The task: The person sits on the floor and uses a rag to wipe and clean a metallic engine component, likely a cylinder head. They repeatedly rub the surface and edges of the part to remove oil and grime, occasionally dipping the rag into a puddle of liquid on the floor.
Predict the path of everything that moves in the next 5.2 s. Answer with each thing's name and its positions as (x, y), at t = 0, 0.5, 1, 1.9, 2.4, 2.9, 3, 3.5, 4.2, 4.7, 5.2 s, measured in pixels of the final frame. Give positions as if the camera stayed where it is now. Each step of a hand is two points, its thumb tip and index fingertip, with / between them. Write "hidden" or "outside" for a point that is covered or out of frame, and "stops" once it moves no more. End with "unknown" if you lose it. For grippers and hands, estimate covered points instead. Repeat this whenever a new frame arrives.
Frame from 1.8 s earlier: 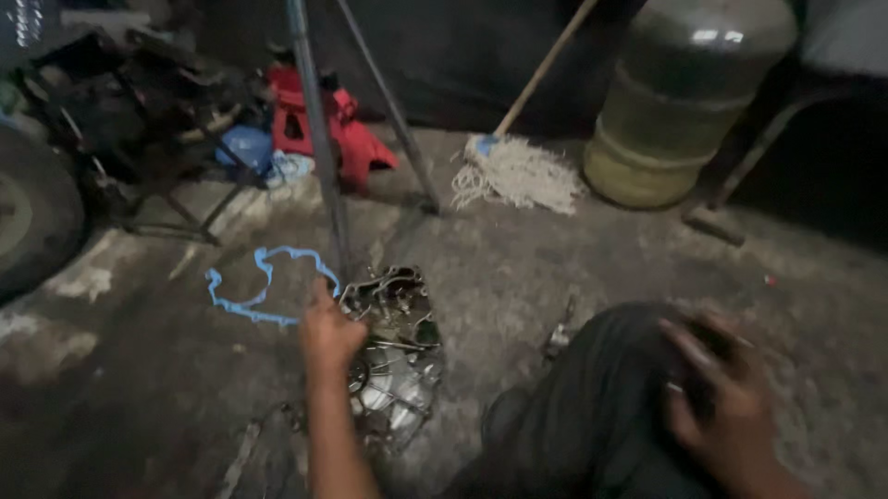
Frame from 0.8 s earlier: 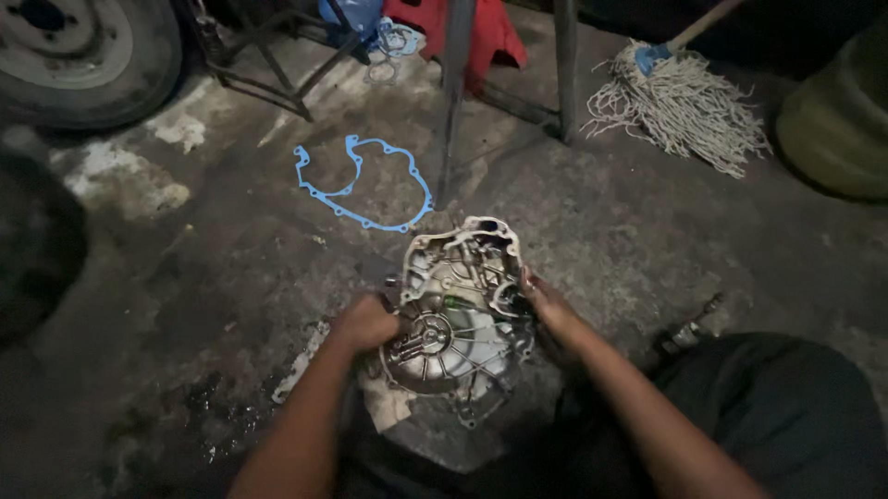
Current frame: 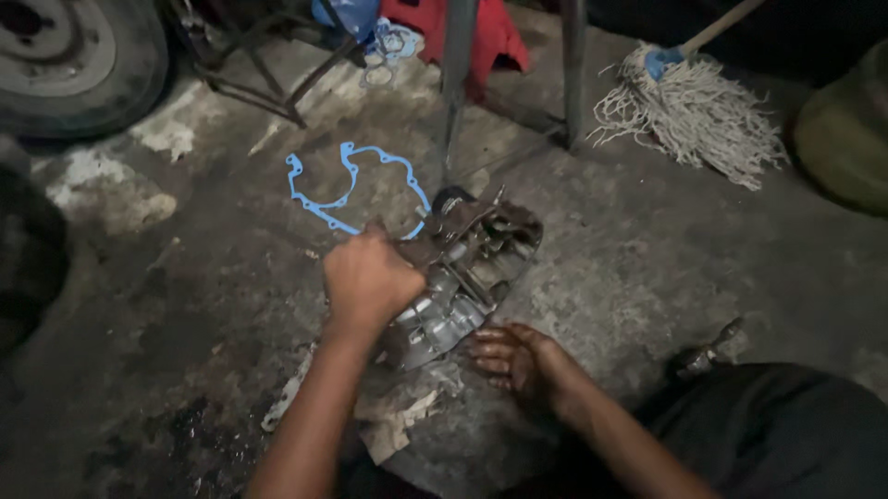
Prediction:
metal engine crankcase cover: (455, 281) (448, 295) (451, 290) (437, 297) (440, 287) (445, 283) (448, 284) (459, 274) (457, 273) stops
dirty off-white rag: (398, 421) (398, 421) (609, 368) (527, 358) (518, 346) (524, 348) (524, 345) (520, 343) (498, 344) (493, 337) (455, 359)
left hand: (397, 262)/(380, 243) (403, 277)/(382, 254) (408, 267)/(398, 257) (386, 283)/(361, 279) (389, 285)/(376, 277) (395, 278)/(377, 263) (401, 284)/(388, 273) (433, 278)/(417, 263) (424, 270)/(403, 251) (429, 270)/(410, 249) (428, 272)/(417, 261)
right hand: (508, 324)/(483, 335) (467, 431)/(457, 417) (629, 276)/(625, 265) (495, 351)/(496, 341) (482, 334)/(476, 316) (490, 334)/(491, 312) (492, 331)/(496, 318) (478, 320)/(481, 309) (478, 328)/(483, 316) (472, 318)/(470, 306) (468, 306)/(467, 301)

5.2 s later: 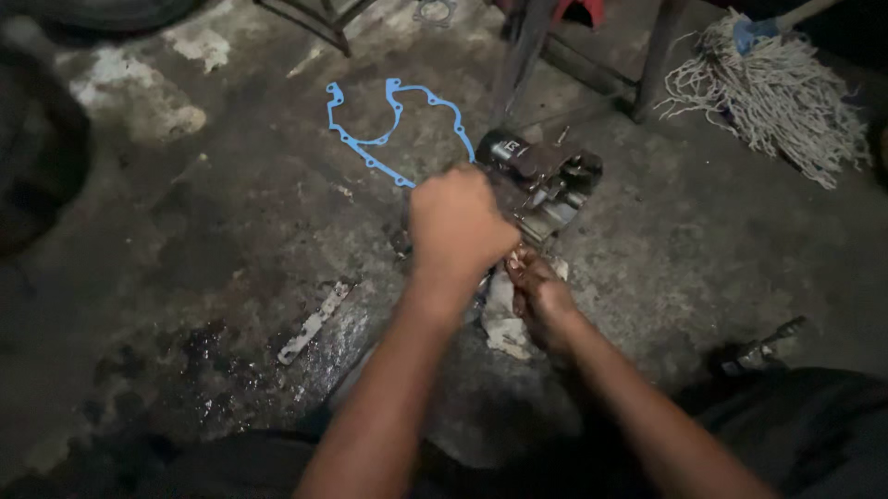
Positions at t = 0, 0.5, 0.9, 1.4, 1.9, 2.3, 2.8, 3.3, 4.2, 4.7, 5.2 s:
metal engine crankcase cover: (518, 218) (523, 219) (516, 221) (516, 232) (509, 228) (510, 218) (480, 238) (479, 242) (476, 236) (470, 236) (462, 239)
dirty off-white rag: (513, 312) (548, 306) (515, 299) (637, 352) (596, 280) (693, 257) (670, 262) (657, 269) (592, 279) (592, 281) (582, 275)
left hand: (487, 217)/(476, 204) (490, 220)/(474, 200) (485, 214)/(472, 198) (480, 215)/(462, 190) (458, 208)/(434, 181) (456, 192)/(437, 167) (418, 203)/(396, 197) (421, 212)/(393, 210) (424, 212)/(393, 208) (414, 216)/(389, 211) (405, 218)/(390, 210)
right hand: (509, 264)/(507, 259) (505, 277)/(507, 267) (514, 302)/(513, 284) (667, 284)/(636, 258) (684, 246)/(682, 246) (825, 231)/(800, 205) (765, 244)/(766, 241) (736, 230)/(723, 227) (515, 287)/(515, 260) (496, 269)/(497, 250) (491, 265)/(496, 257)

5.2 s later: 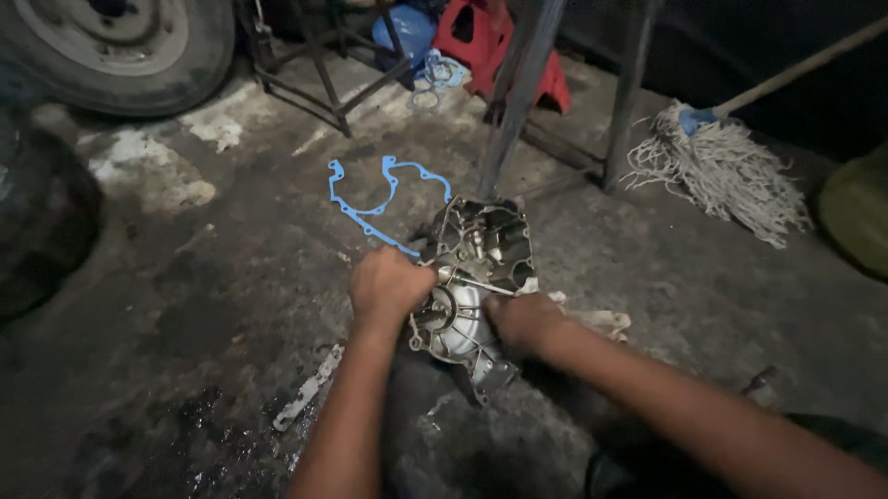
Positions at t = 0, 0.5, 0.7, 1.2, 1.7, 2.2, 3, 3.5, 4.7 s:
metal engine crankcase cover: (472, 291) (476, 296) (479, 298) (484, 295) (488, 296) (475, 299) (472, 292) (464, 302) (441, 284)
dirty off-white rag: (583, 322) (592, 358) (575, 378) (574, 383) (575, 390) (565, 392) (584, 372) (603, 355) (600, 324)
left hand: (420, 274)/(405, 267) (422, 274)/(404, 268) (426, 277)/(409, 271) (434, 275)/(411, 273) (434, 274)/(412, 272) (427, 279)/(407, 273) (415, 278)/(393, 277) (415, 296)/(392, 290) (561, 401)/(534, 391)
right hand: (498, 315)/(501, 308) (546, 327)/(560, 327) (567, 309)/(567, 292) (583, 362)/(580, 330) (547, 330)/(520, 307) (543, 326)/(532, 318) (617, 342)/(592, 320) (632, 291)/(617, 300) (636, 270)/(635, 276)

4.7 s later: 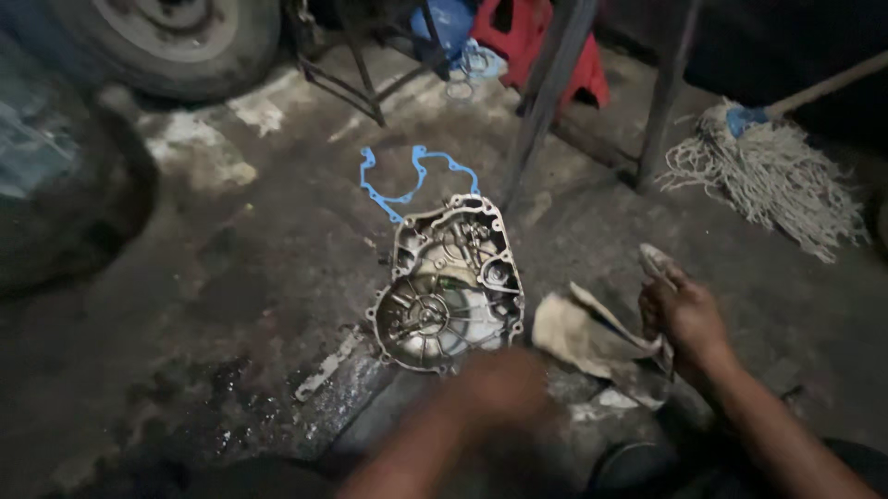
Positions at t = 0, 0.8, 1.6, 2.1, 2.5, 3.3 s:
metal engine crankcase cover: (447, 288) (452, 306) (489, 303) (504, 296) (512, 289) (533, 271)
dirty off-white rag: (608, 340) (570, 401) (529, 419) (479, 390) (486, 378) (481, 376)
left hand: (554, 414)/(531, 401) (413, 271)/(398, 237) (481, 279)/(456, 223) (505, 270)/(487, 224) (505, 276)/(495, 226) (520, 266)/(519, 212)
right hand: (648, 288)/(648, 294) (581, 388)/(573, 367) (490, 354)/(488, 356) (488, 344)/(489, 334) (507, 337)/(491, 333) (494, 353)/(500, 349)

